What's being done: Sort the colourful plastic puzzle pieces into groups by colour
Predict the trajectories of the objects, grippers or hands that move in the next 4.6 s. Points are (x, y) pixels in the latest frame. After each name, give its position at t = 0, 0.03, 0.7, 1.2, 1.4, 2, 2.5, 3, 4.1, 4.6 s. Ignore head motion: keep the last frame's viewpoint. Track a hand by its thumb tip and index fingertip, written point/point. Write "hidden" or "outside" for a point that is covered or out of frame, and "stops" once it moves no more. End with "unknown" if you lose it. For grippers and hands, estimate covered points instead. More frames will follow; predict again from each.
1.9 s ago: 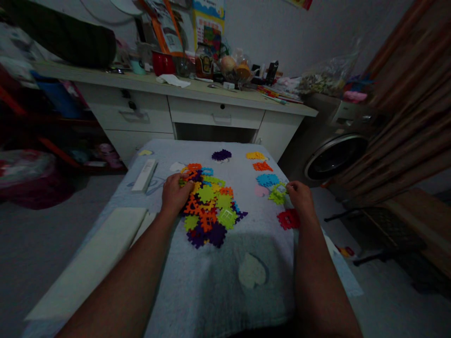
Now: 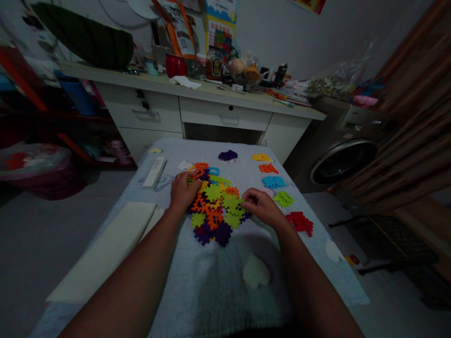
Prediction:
green square puzzle piece: (237, 210) (238, 205) (255, 199) (254, 203) (253, 204) (277, 198) (272, 197) (277, 200) stops
green solid puzzle piece: (232, 221) (232, 221) (232, 221) (232, 221) (232, 221) (232, 221) (232, 221) (232, 219) (291, 193) (288, 198)
right hand: (242, 205)/(243, 203) (244, 202)/(246, 200) (262, 209)/(254, 199) (257, 211)/(253, 195) (256, 212)/(251, 199) (282, 204)/(277, 192) (266, 200)/(264, 191) (238, 219)/(238, 213) (300, 192)/(295, 190) (301, 197)/(298, 197)

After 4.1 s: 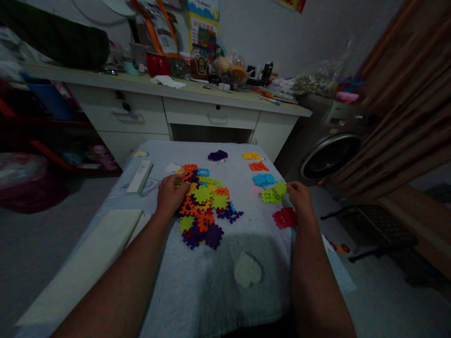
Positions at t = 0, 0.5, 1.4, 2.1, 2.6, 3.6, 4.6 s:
green solid puzzle piece: (220, 201) (220, 201) (219, 201) (218, 197) (256, 184) (281, 194) (281, 193)
right hand: (289, 188)/(285, 186) (290, 192)/(288, 193) (219, 213)/(220, 197) (225, 201)/(221, 200) (261, 181)/(258, 179) (291, 193)/(288, 193) (224, 196)/(222, 187)

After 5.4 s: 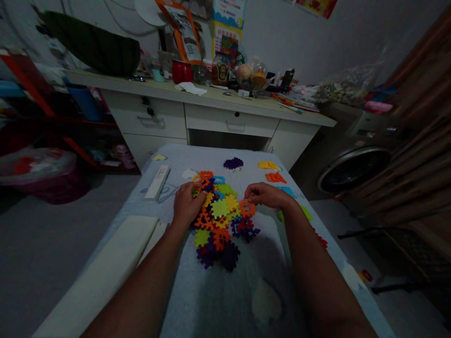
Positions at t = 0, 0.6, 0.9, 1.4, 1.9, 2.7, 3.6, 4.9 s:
orange square frame piece: (247, 208) (243, 204) (253, 188) (270, 176) stops
small green puzzle piece: (225, 190) (225, 190) (225, 190) (225, 190) (225, 190) (225, 190) (233, 187) (280, 213)
right hand: (250, 203)/(248, 200) (240, 199)/(235, 203) (258, 181)/(250, 178) (277, 177)/(273, 174) (277, 181)/(274, 175) (235, 194)/(223, 190) (239, 184)/(234, 184) (286, 206)/(280, 205)

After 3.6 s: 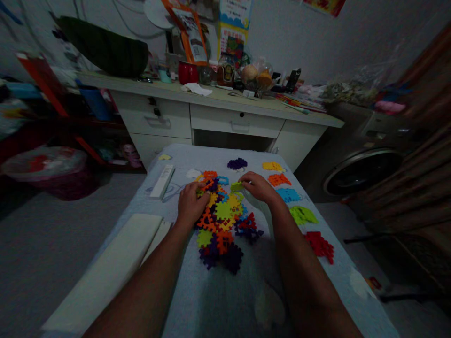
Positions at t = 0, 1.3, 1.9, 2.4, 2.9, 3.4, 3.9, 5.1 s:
small green puzzle piece: (237, 188) (285, 215) (286, 217) stops
red triangle puzzle piece: (247, 223) (247, 223) (247, 223) (248, 220) (253, 211) (302, 230) (302, 249) (302, 241)
right hand: (243, 185)/(238, 185) (291, 208)/(284, 207) (268, 208)/(264, 206) (249, 230)/(246, 217) (258, 211)/(254, 216) (306, 226)/(301, 226) (305, 242)/(303, 247) (244, 227)/(242, 227)

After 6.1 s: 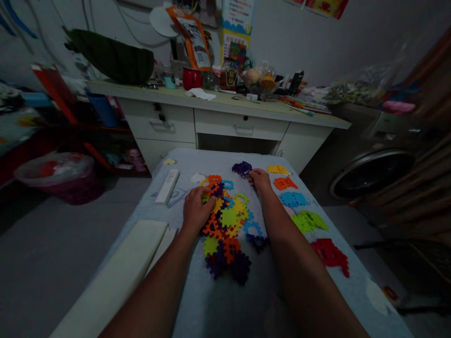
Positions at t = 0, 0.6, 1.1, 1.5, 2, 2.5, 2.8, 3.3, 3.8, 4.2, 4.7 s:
blue square frame piece: (228, 185) (228, 185) (228, 185) (229, 184) (246, 184) (279, 185) (298, 193) (299, 201) stops
pile of mixed-colour puzzle pieces: (228, 226) (228, 226) (228, 226) (228, 226) (228, 226) (228, 226) (228, 226) (228, 226) (228, 226) (225, 222) (223, 210)
right hand: (249, 172)/(251, 173) (247, 173)/(247, 172) (237, 179)/(235, 179) (231, 189)/(227, 180) (249, 180)/(245, 178) (285, 181)/(283, 182) (302, 189)/(304, 190) (308, 196)/(308, 197) (243, 235)/(244, 204) (217, 285)/(219, 233) (231, 233)/(230, 219)

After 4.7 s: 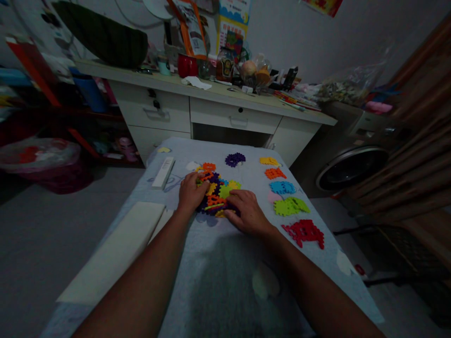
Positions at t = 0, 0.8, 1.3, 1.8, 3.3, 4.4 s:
purple solid puzzle piece: hidden (223, 190) (224, 195) (222, 195) (239, 187) (246, 178)
left hand: (207, 182)/(205, 177) (208, 180)/(206, 180) (200, 174)/(203, 178) (193, 173)/(197, 173) (207, 180)/(206, 179) (207, 183)/(207, 180)
right hand: (224, 213)/(224, 201) (236, 181)/(233, 181) (231, 169)/(228, 171) (195, 174)/(199, 166) (242, 189)/(241, 182) (253, 180)/(254, 179)

